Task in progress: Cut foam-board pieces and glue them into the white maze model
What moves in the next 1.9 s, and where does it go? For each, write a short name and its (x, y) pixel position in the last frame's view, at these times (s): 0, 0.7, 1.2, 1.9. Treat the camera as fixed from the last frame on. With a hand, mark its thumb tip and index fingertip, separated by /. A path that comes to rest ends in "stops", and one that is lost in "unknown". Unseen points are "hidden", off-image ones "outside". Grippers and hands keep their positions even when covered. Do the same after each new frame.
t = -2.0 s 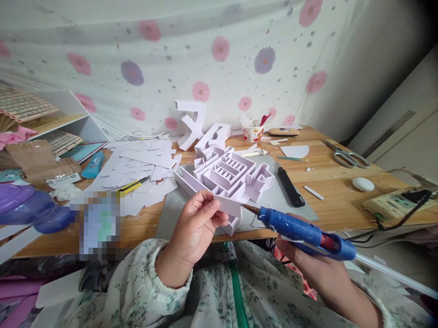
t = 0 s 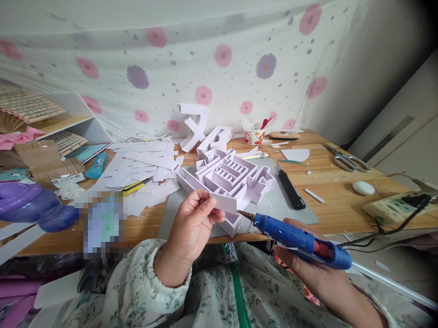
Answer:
blue hot glue gun: (298, 240) (285, 241) (341, 179) (337, 179)
small white foam-board strip: (223, 203) (225, 203) (231, 190) (249, 186)
left hand: (218, 200)/(209, 199) (218, 200)/(208, 198) (229, 188)/(216, 184) (242, 186)/(244, 186)
right hand: (274, 245)/(284, 253) (270, 250)/(283, 259) (330, 191)/(330, 190) (333, 207)/(341, 197)

